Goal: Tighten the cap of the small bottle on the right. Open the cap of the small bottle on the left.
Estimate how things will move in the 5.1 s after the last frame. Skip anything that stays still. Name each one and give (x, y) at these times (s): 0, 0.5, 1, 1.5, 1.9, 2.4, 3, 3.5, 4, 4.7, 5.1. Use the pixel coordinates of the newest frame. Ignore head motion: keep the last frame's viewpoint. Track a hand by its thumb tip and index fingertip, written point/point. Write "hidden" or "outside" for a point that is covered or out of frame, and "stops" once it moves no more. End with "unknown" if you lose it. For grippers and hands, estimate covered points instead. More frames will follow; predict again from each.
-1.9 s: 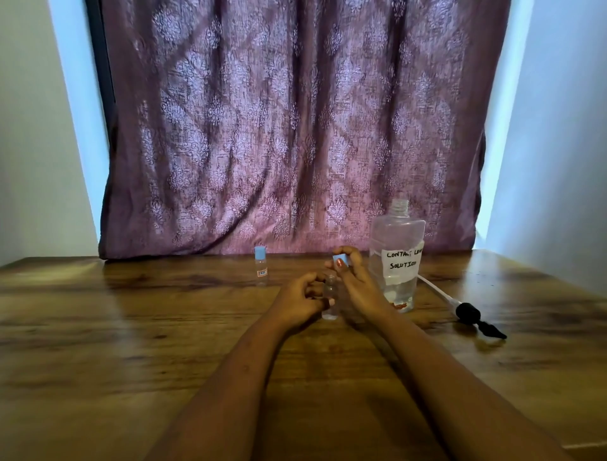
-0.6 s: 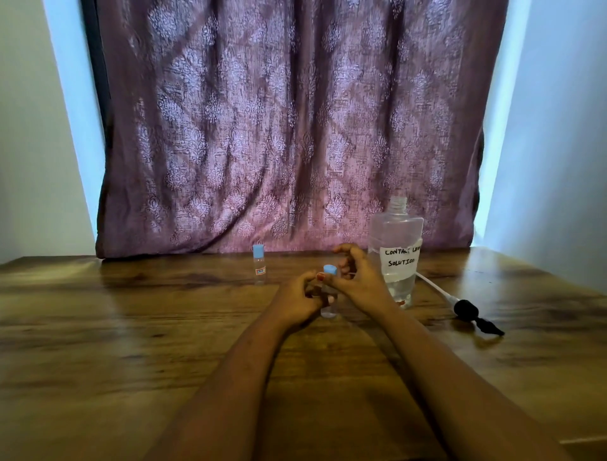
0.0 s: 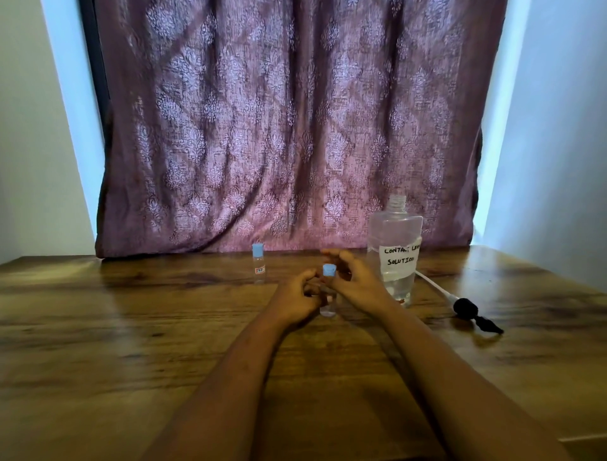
small clear bottle: (328, 297) (328, 296) (328, 297) (320, 295) (313, 275) (311, 266) stops
light blue cap: (329, 270) (330, 271) (330, 272) (322, 271) (317, 253) (314, 246) stops
small clear bottle: (259, 269) (259, 269) (259, 269) (259, 269) (257, 267) (255, 266) (252, 266) (309, 284) (311, 286) stops
light blue cap: (257, 250) (257, 250) (257, 250) (257, 250) (257, 250) (255, 249) (257, 251) (312, 265) stops
left hand: (331, 298)/(331, 278) (329, 299)/(332, 280) (330, 299)/(333, 283) (324, 293)/(322, 274) (277, 268)/(270, 252) (252, 267)/(251, 258) (251, 265)/(246, 254) (316, 296)/(316, 284) (314, 299)/(317, 286) (316, 298)/(322, 289) (317, 297)/(324, 287)
right hand: (319, 276)/(319, 252) (322, 279)/(322, 261) (321, 279)/(327, 265) (308, 280)/(317, 270) (310, 263)/(316, 257) (305, 261)/(315, 254) (258, 257)/(250, 245) (304, 270)/(309, 260) (311, 275)/(311, 261) (306, 276)/(303, 253) (306, 274)/(305, 252)

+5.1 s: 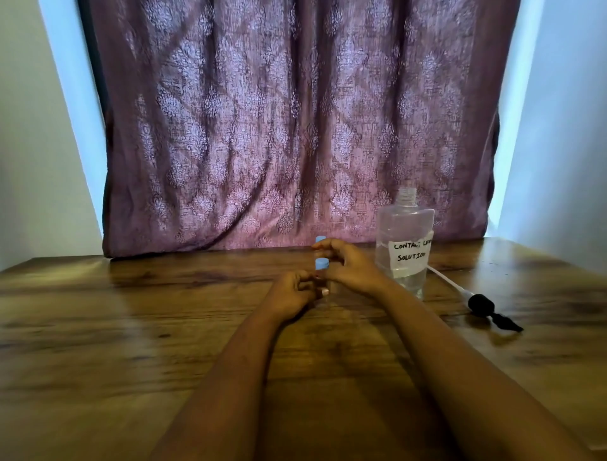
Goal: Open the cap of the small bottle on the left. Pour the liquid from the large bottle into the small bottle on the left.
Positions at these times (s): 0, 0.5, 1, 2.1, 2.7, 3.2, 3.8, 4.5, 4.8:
small clear bottle: (321, 284) (319, 286) (320, 289) (308, 282) (307, 280) (306, 281) (307, 283) stops
light blue cap: (322, 263) (320, 262) (321, 264) (330, 269) (335, 284) (336, 289) stops
large clear labeled solution bottle: (405, 246) (405, 246) (405, 246) (405, 246) (405, 246) (401, 250) (384, 245) (382, 257) (379, 258)
left hand: (325, 295)/(332, 285) (323, 295)/(330, 284) (319, 296)/(329, 283) (322, 287)/(310, 272) (324, 278)/(307, 256) (317, 263)/(305, 255) (316, 296)/(309, 277) (316, 292)/(314, 267) (318, 291)/(313, 263)
right hand: (313, 271)/(311, 249) (305, 270)/(311, 253) (310, 274)/(313, 260) (320, 258)/(332, 259) (321, 280)/(326, 281) (392, 207)/(427, 191) (357, 257)/(396, 209) (357, 277)/(361, 227) (358, 285)/(356, 233)

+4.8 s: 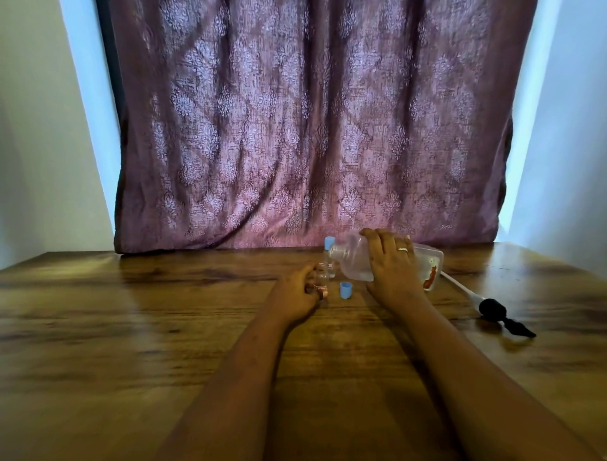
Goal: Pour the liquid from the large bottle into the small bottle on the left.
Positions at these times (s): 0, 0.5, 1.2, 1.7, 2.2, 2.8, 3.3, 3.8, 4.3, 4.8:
large clear labeled solution bottle: (389, 260) (385, 260) (386, 256) (388, 252) (388, 249) stops
right hand: (368, 287)/(367, 234) (367, 286)/(360, 236) (374, 282)/(357, 233) (377, 278)/(356, 232) (378, 276)/(354, 231) stops

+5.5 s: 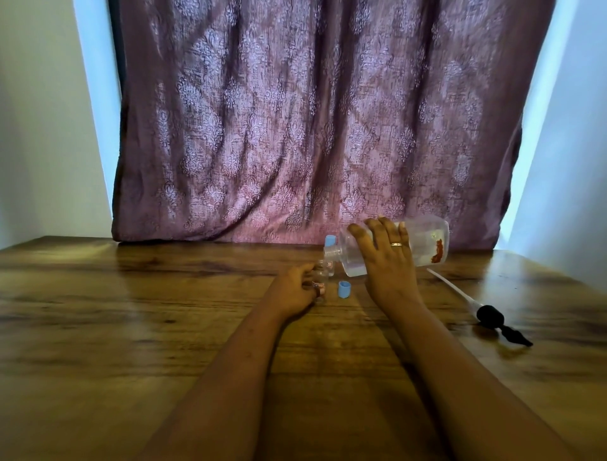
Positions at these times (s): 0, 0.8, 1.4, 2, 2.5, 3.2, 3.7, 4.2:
left hand: (323, 290)/(318, 263) (321, 290)/(319, 265) (324, 291)/(320, 265) (322, 292)/(318, 266) (321, 291)/(317, 264) (324, 293)/(321, 265) (322, 292)/(317, 264) (322, 303)/(319, 265)

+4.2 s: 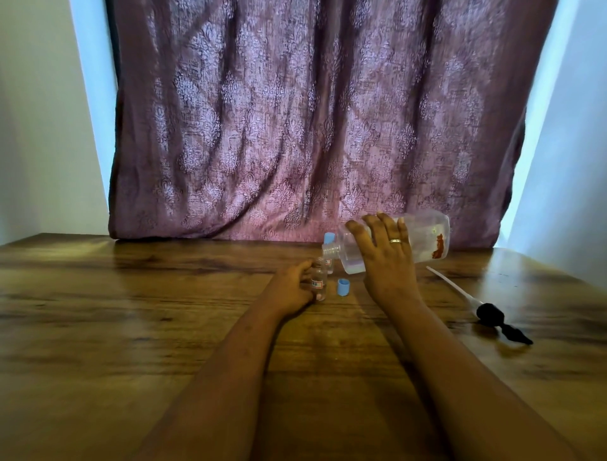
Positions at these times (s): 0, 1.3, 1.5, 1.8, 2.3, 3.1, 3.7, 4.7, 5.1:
left hand: (321, 301)/(318, 263) (320, 299)/(321, 269) (322, 300)/(323, 271) (322, 301)/(323, 273) (322, 301)/(324, 273) (324, 299)/(324, 269) (324, 299)/(324, 269) (322, 299)/(323, 270) (324, 301)/(328, 271)
right hand: (381, 271)/(354, 222) (379, 271)/(353, 223) (379, 271)/(354, 223) (378, 268)/(354, 223) (377, 269)/(354, 223) (379, 272)/(354, 223) (379, 273)/(354, 223) (380, 272)/(355, 222) (358, 274)/(357, 219)

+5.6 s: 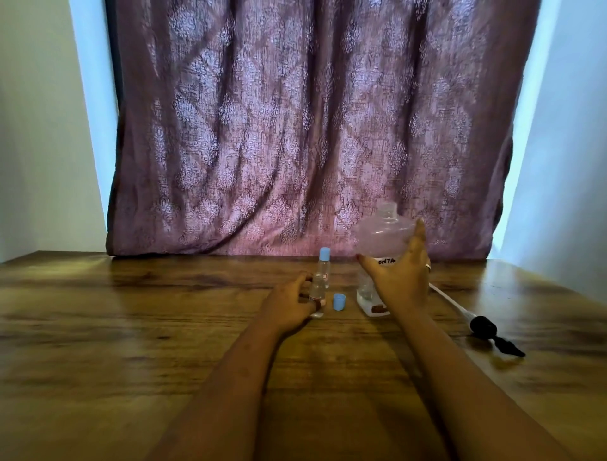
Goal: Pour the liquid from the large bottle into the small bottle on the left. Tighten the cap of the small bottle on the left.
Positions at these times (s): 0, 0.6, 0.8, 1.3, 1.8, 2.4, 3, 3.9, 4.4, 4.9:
small clear bottle: (317, 297) (312, 295) (308, 292) (307, 291) (317, 297) (319, 300) (321, 303) (317, 299) (302, 294) (291, 276)
light blue cap: (339, 301) (339, 301) (337, 296) (334, 282) (331, 266) (321, 274) (323, 278) (323, 275) (303, 270) (292, 256)
left hand: (327, 301)/(322, 280) (320, 297)/(318, 282) (314, 293)/(313, 280) (314, 294)/(309, 283) (322, 301)/(320, 290) (327, 303)/(329, 286) (318, 305)/(326, 287) (324, 304)/(318, 291) (306, 293)/(302, 279) (280, 286)/(281, 272)
right hand: (359, 253)/(423, 217) (359, 250)/(367, 222) (324, 284)/(320, 281) (334, 308)/(333, 301) (326, 267)/(318, 255) (322, 280)/(316, 263) (317, 293)/(320, 264) (320, 278)/(315, 262) (294, 284)/(299, 277) (290, 267)/(290, 265)

